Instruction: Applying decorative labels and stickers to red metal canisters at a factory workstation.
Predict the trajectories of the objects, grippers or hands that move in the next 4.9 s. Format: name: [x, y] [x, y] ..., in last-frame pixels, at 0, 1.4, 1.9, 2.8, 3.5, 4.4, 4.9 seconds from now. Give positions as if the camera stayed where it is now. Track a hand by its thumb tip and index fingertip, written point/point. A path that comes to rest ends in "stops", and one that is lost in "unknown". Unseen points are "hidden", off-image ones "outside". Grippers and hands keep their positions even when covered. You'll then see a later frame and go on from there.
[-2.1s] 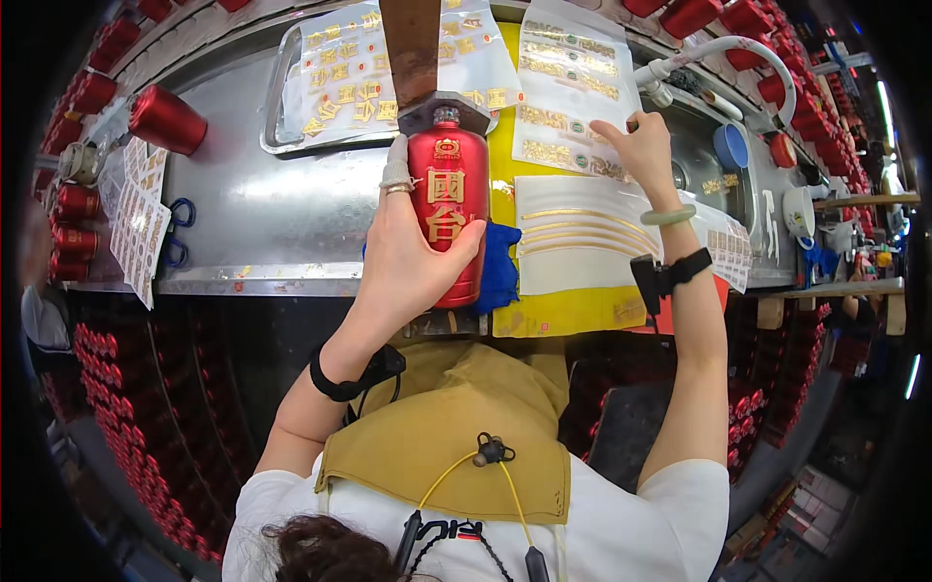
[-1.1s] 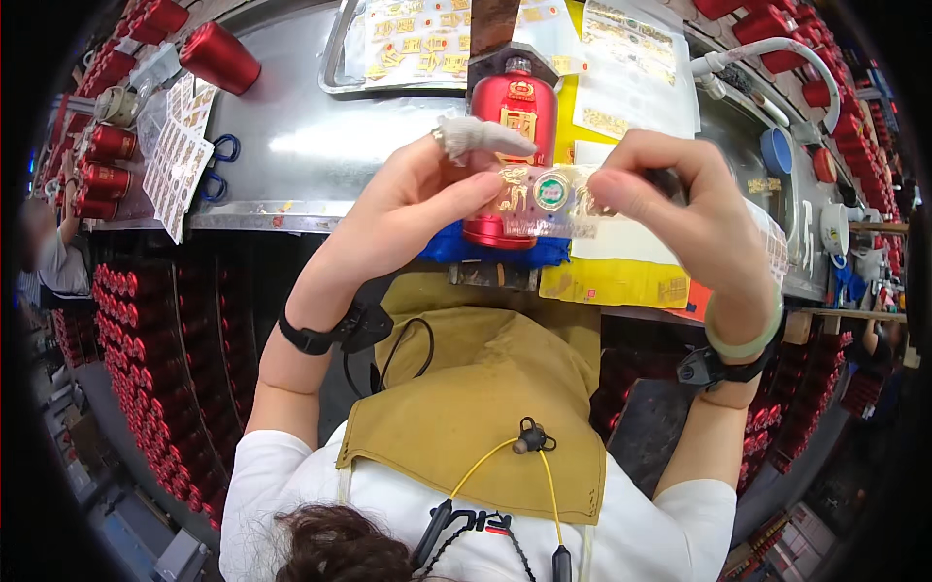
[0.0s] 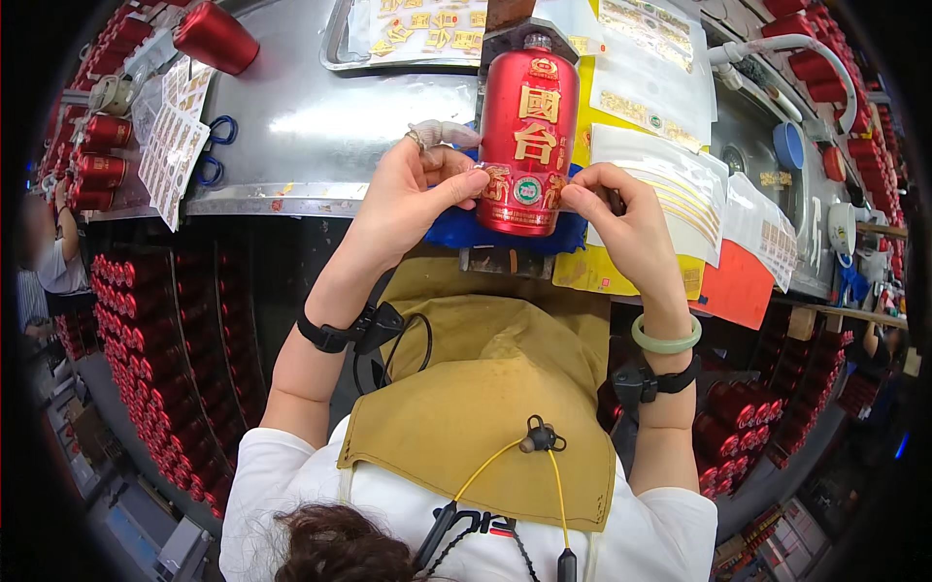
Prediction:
dark green squeegee: [615, 202] [613, 202] [614, 201] hidden [595, 216] [613, 176] [582, 195]
gold dragon decal with green seal: [527, 192] [526, 192] [526, 192] [530, 197] [514, 193] [494, 192] [525, 195]
left hand: [483, 174]/[477, 147] [482, 178]/[476, 140] [486, 179]/[476, 142] [480, 217]/[454, 138] [507, 231]/[492, 166] [526, 238]/[546, 171] [514, 214]/[492, 125]
right hand: [566, 192]/[570, 197] [564, 191]/[569, 195] [562, 194]/[568, 196] [518, 243]/[573, 150] [522, 253]/[577, 146] [630, 171]/[633, 138] [589, 185]/[591, 166]

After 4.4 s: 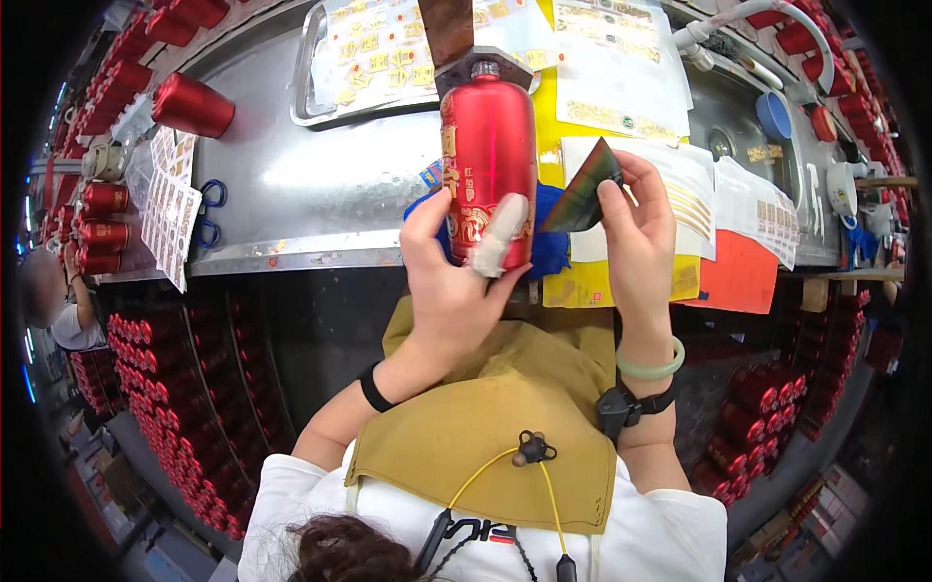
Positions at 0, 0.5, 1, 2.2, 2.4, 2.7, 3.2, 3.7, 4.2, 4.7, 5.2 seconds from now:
dark green squeegee: [585, 192] [561, 213] [536, 193] [474, 207] [522, 139] [524, 222] [619, 181] [543, 175] [520, 162] [487, 222] [475, 221]
gold dragon decal with green seal: [472, 226] [500, 226] [505, 224] [506, 222] [506, 222] [491, 222] [498, 224] [500, 225] [466, 222] [458, 216] [469, 235]
left hand: [510, 266]/[512, 202] [492, 245]/[450, 166] [480, 248]/[441, 177] [496, 255]/[416, 173] [489, 253]/[415, 168] [479, 256]/[435, 179] [497, 250]/[530, 242] [500, 247]/[505, 197] [500, 254]/[437, 170] [480, 251]/[438, 174] [500, 247]/[429, 159]
right hand: [601, 184]/[601, 148] [566, 203]/[565, 182] [573, 205]/[569, 177] [510, 233]/[496, 228] [532, 143]/[529, 130] [530, 233]/[534, 214] [627, 168]/[646, 149] [567, 187]/[562, 171] [539, 170]/[532, 156] [512, 221]/[500, 207] [513, 222]/[500, 221]

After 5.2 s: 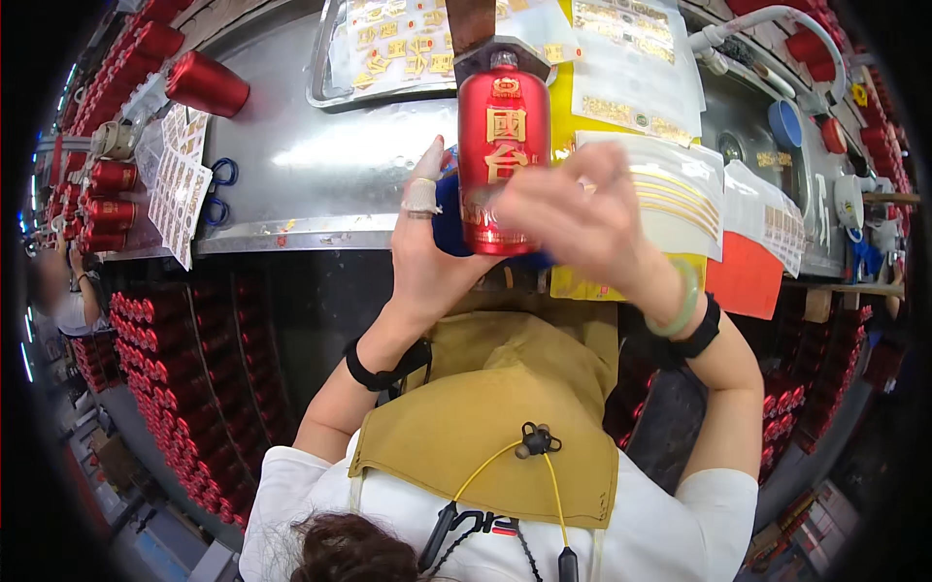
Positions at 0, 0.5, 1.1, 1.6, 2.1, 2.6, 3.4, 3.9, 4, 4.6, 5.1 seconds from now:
dark green squeegee: [489, 205] [532, 160] [583, 110] [482, 261] [663, 87] [653, 134] [587, 263] [586, 261] [585, 259] [584, 259] [603, 253]
gold dragon decal with green seal: [481, 221] [474, 205] [496, 212] [515, 204] stops
thin gold strip decal: [666, 179] [666, 179] [666, 179] [666, 179] [666, 179] [630, 153] [509, 243] [514, 244] [513, 245] [518, 245] [521, 244]
left hand: [510, 234]/[445, 144] [503, 245]/[437, 152] [506, 247]/[487, 160] [498, 236]/[455, 150] [492, 236]/[503, 181] [512, 240]/[463, 164] [468, 228]/[458, 170] unknown
right hand: [526, 208]/[514, 205] [482, 263]/[456, 255] [580, 118]/[587, 93] [507, 255]/[495, 253] [667, 71]/[674, 52] [617, 145]/[637, 131] [535, 253]/[538, 250] [538, 245]/[547, 246] [536, 247]/[545, 247] [534, 247]/[543, 246] [555, 247]/[565, 245]

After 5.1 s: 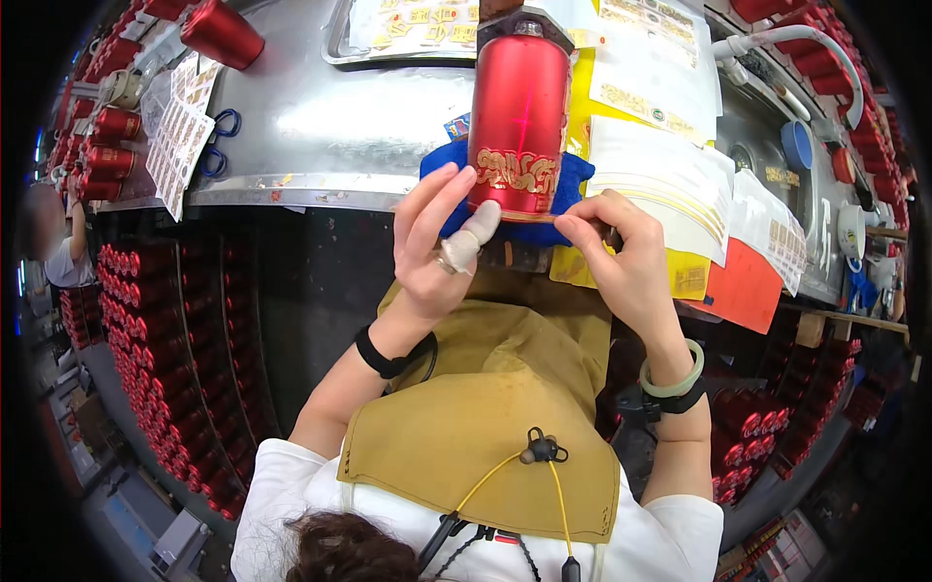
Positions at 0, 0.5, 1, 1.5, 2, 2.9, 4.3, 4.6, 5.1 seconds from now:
gold dragon decal with green seal: [524, 172] [531, 177] [508, 170] [506, 171] [493, 169] [507, 167] [540, 172] stops
thin gold strip decal: [527, 217] [525, 217] [523, 216] [521, 219] [525, 218] [539, 217] [502, 213] [502, 216] [493, 216]
left hand: [484, 207]/[489, 198] [484, 207]/[481, 195] [485, 209]/[466, 177] [482, 208]/[469, 187] [487, 206]/[479, 189] [511, 213]/[523, 201] [486, 209]/[485, 189] [484, 210]/[483, 190] [517, 225]/[470, 176]
right hand: [562, 224]/[571, 225] [566, 225]/[574, 225] [566, 227]/[575, 228] [565, 239]/[573, 237] [573, 227]/[581, 228] [568, 223]/[577, 223] [534, 207]/[553, 215] [527, 209]/[551, 223] [601, 202]/[592, 184]

